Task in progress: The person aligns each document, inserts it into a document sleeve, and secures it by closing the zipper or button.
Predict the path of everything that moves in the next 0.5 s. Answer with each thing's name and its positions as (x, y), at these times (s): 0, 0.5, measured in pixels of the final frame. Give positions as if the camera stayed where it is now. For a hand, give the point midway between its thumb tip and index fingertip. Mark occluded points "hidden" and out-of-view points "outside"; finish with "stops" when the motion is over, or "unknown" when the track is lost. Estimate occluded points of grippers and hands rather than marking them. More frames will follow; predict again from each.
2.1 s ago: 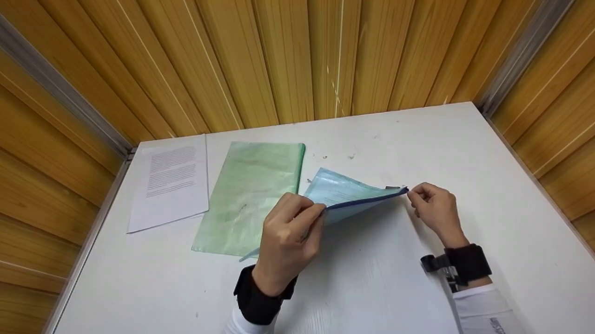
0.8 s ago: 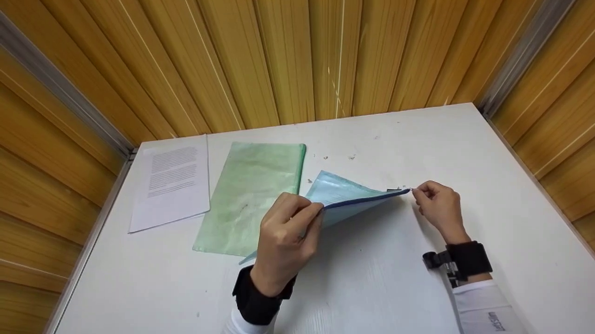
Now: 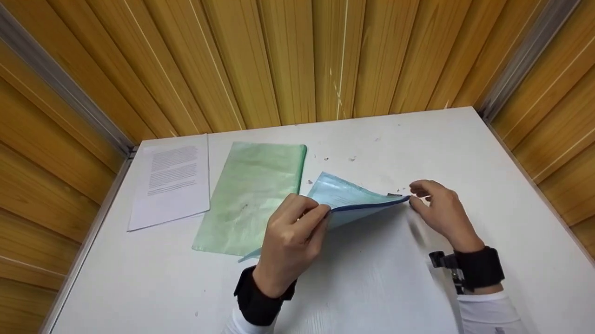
right hand: (415, 196) (383, 212)

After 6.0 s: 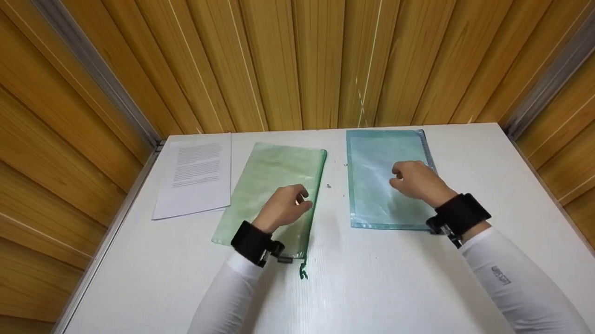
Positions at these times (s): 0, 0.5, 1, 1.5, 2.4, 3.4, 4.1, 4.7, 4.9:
green zippered document sleeve: (273, 198) (273, 198) (273, 198) (273, 198) (275, 196) (299, 210) (306, 214) stops
left hand: (315, 204) (299, 234) (295, 254) (299, 258) (301, 249) (331, 224) (328, 223) (327, 221) (319, 216)
right hand: (397, 180) (357, 213) (332, 244) (321, 263) (314, 252) (347, 232) (353, 231) stops

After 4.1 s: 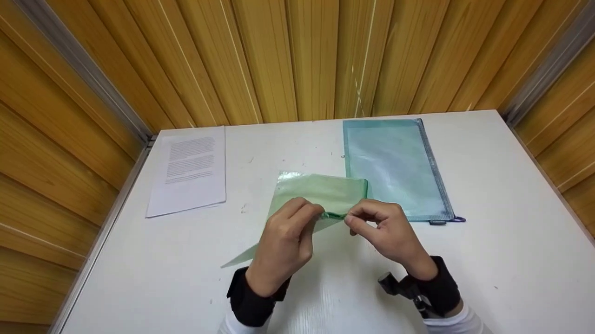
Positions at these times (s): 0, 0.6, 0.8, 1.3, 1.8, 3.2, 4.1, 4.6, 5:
left hand: (326, 218) (326, 216) (317, 211) (315, 208) (310, 206) (297, 201) (289, 200) (286, 199) (284, 198)
right hand: (352, 225) (350, 226) (352, 222) (356, 219) (358, 216) (362, 210) (368, 206) (369, 206) (373, 204)

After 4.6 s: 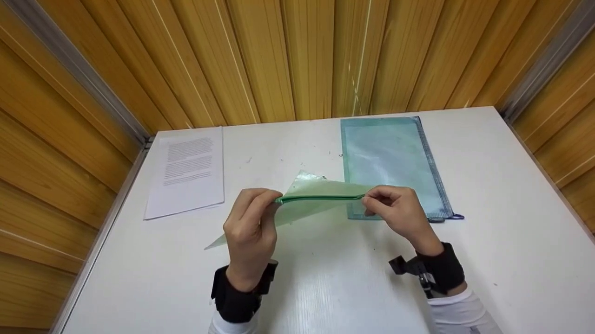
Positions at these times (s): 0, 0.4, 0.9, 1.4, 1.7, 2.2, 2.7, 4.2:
left hand: (283, 199) (282, 198) (278, 198) (275, 198) (272, 196) (269, 196) (264, 196) (260, 195)
right hand: (368, 205) (371, 202) (373, 201) (375, 201) (376, 201) (380, 199) (383, 197) (390, 195)

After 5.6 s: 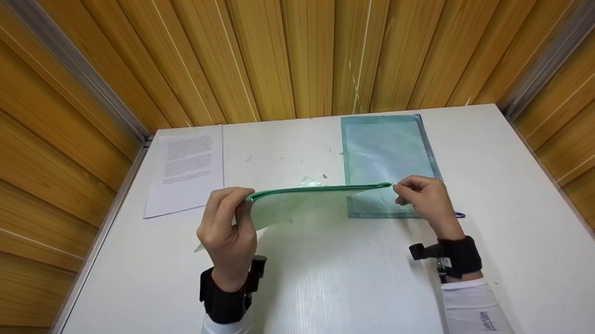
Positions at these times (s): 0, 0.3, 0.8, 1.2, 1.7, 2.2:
green zippered document sleeve: (301, 204) (301, 205) (301, 207) (302, 209) (305, 211) (309, 215)
left hand: (256, 194) (258, 195) (265, 196) (276, 198) (285, 203) (300, 210)
right hand: (399, 191) (399, 192) (398, 198) (398, 200) (363, 209) (352, 218)

